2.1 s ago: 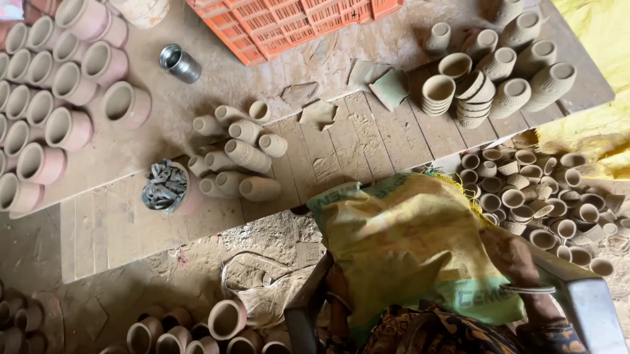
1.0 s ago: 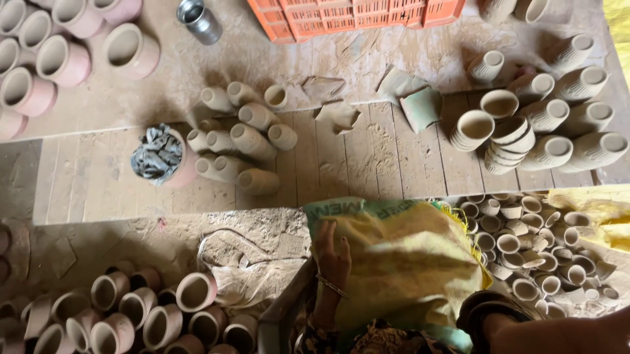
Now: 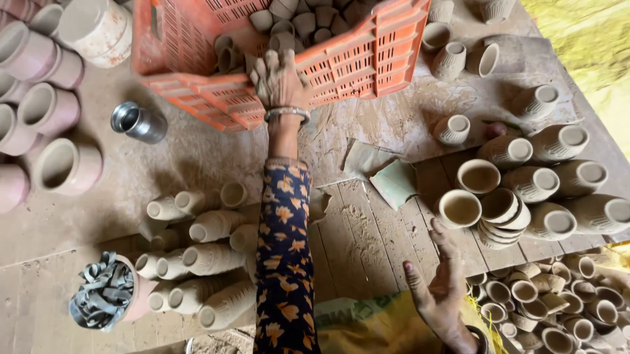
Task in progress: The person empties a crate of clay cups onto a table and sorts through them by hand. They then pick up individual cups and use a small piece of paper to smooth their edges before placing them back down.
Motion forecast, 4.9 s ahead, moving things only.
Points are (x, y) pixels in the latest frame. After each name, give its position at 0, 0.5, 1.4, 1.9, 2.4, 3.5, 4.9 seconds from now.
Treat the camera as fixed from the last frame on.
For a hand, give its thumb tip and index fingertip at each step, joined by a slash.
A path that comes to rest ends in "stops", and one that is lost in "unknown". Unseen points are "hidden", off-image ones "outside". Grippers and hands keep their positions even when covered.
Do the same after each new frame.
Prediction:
orange plastic crate: (281, 44) (282, 50) (270, 32) (270, 18) (264, 21) (280, 23) (285, 31)
bunch of small clay cups: hidden hidden hidden hidden (310, 76) (314, 76) (349, 193)
left hand: (299, 76)/(287, 52) (312, 119)/(304, 103) (312, 131)/(307, 116) (306, 45)/(290, 12) (324, 78)/(309, 58) (320, 80)/(310, 66) (350, 182)/(363, 171)
right hand: (414, 261)/(443, 232) (385, 181)/(402, 154) (429, 3)/(440, 4) (434, 4)/(442, 2) (431, 16)/(439, 8) (431, 33)/(440, 25) (432, 31)/(437, 25)

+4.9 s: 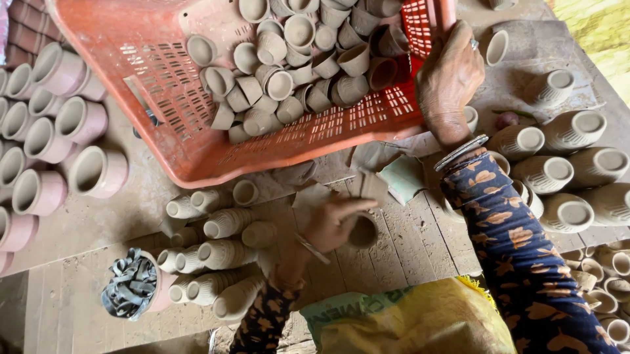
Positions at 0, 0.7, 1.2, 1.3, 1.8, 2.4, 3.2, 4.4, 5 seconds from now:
orange plastic crate: (261, 74) (270, 74) (256, 65) (255, 65) (256, 68) (255, 74) (256, 76) (250, 75) (244, 79)
bunch of small clay cups: (352, 221) (346, 205) stops
bunch of small clay cups: hidden hidden (249, 84) (248, 85) (238, 85) (265, 119) (402, 235) (396, 234) (396, 234)
small clay cup: hidden hidden hidden hidden hidden (346, 89) (346, 89) (364, 118) (388, 188)
left hand: (354, 207)/(368, 197) (349, 198)/(343, 170) (275, 88)/(254, 56) (272, 88)/(257, 63) (240, 82)/(219, 69) (337, 151)/(343, 135) (399, 239)/(407, 219) (368, 138)/(365, 126) (385, 204)/(391, 197)
right hand: (446, 40)/(451, 34) (446, 49)/(453, 40) (444, 44)/(454, 31) (444, 48)/(454, 33) (446, 43)/(456, 33) (441, 49)/(451, 33) (434, 47)/(445, 37) (433, 52)/(446, 32) (436, 53)/(449, 37)

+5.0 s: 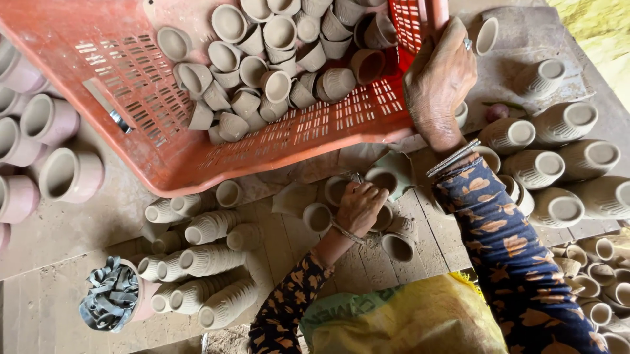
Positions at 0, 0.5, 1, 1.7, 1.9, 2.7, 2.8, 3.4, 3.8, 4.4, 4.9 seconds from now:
orange plastic crate: (228, 74) (235, 77) (233, 66) (230, 63) (229, 63) (232, 70) (232, 71) (250, 95) (251, 115) (249, 114) (238, 96)
bunch of small clay cups: hidden hidden (327, 70) (323, 75) (325, 73) (346, 69) (343, 70) (337, 197) (339, 250) (347, 243) (351, 230)
left hand: (379, 200)/(384, 193) (367, 91)/(361, 67) (361, 73)/(348, 54) (351, 84)/(338, 67) (352, 84)/(341, 55) (367, 79)/(380, 35) (365, 81)/(372, 45) (333, 206)/(325, 185) (341, 271)/(346, 256) (343, 269)/(353, 246) (307, 194)/(312, 167)
right hand: (432, 45)/(446, 29) (429, 53)/(448, 28) (431, 48)/(457, 19) (429, 53)/(456, 19) (428, 50)/(454, 20) (433, 38)/(450, 26) (432, 38)/(451, 26) (430, 53)/(436, 40) (418, 57)/(420, 54) (420, 49)/(422, 46) (428, 38)/(435, 28)

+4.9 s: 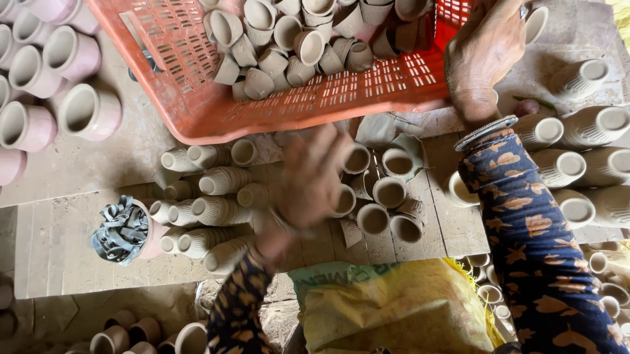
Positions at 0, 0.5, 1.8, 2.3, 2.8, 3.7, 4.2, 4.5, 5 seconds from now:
orange plastic crate: (271, 49) (279, 22) (285, 7) (286, 10) (294, 12) (278, 21) (268, 79) (270, 88) (268, 69)
bunch of small clay cups: hidden (309, 35) (362, 28) (373, 36) (373, 20) (349, 68) (302, 247) (289, 242) (298, 222)
left hand: (329, 162)/(341, 134) (323, 42)/(305, 7) (365, 17)/(360, 10) (367, 28)/outside (384, 36)/(384, 8) (325, 82)/(326, 67) (286, 250)/(288, 235) (290, 249)/(288, 238) (294, 231)/(297, 216)
right hand: (485, 17)/(496, 7) (492, 13)/outside (488, 10)/outside (485, 15)/outside (489, 11)/outside (479, 25)/(499, 10) (461, 50)/(473, 37) (463, 40)/(472, 35) (465, 39)/(482, 24)

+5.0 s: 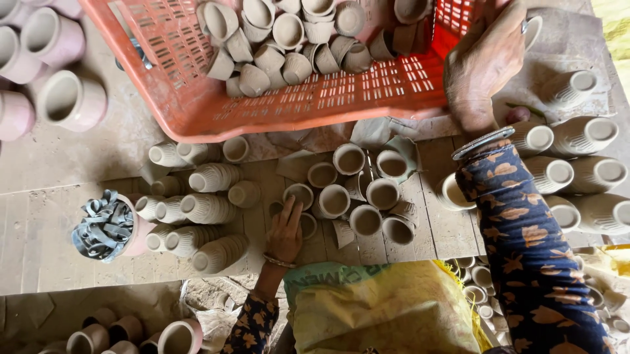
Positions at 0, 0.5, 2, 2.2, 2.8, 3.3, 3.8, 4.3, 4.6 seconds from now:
orange plastic crate: (276, 47) (274, 46) (271, 15) (273, 12) outside outside outside outside outside
bunch of small clay cups: hidden hidden (309, 7) (311, 5) (309, 0) outside outside outside outside
left hand: (294, 219)/(298, 204) (277, 176)/(260, 154) (336, 60)/outside (336, 56)/outside (339, 49)/outside (336, 47)/outside (335, 46)/outside (338, 42)/outside (345, 42)/outside
right hand: (484, 25)/(503, 9) (478, 30)/(501, 10) (480, 27)/(511, 4) (481, 29)/(516, 3) (481, 36)/(508, 19) (484, 35)/(513, 13) (483, 34)/(510, 17) (499, 28)/(528, 10) (506, 29)/(530, 24)

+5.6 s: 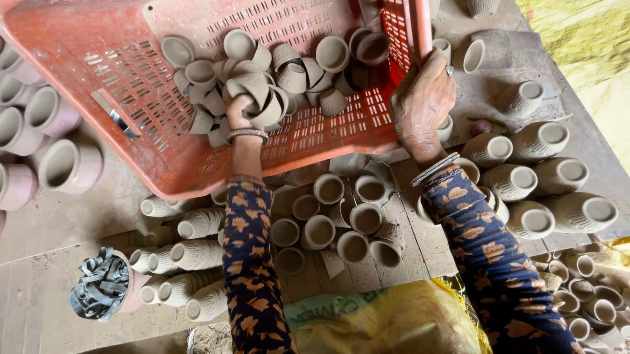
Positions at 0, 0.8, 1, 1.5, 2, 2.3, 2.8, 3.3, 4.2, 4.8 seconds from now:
orange plastic crate: (231, 79) (240, 122) (239, 116) (240, 102) (241, 94) (235, 90) (231, 86) (240, 63) (230, 76) (227, 79)
bunch of small clay cups: (256, 95) (334, 219) (345, 190) (357, 178) (366, 183) (364, 183) (356, 190) stops
small clay cup: (332, 53) (332, 53) (332, 53) (332, 53) (332, 53) (332, 53) (332, 53) outside (331, 50) (328, 53)
left hand: (252, 101)/(236, 82) (332, 245)/(325, 196) (344, 214)/(338, 172) (363, 211)/(357, 161) (377, 206)/(366, 158) (377, 196)/(361, 150) (371, 106)/(367, 83) outside (341, 76)/(345, 72) (343, 61)/(364, 37)
right hand: (417, 69)/(435, 52) (409, 69)/(412, 69) (413, 64)/(417, 58) (411, 58)/(417, 49) (411, 56)/(425, 43) (418, 54)/(427, 39) (416, 56)/(430, 36) (422, 57)/(440, 43) (409, 63)/(427, 41) (412, 68)/(434, 42)

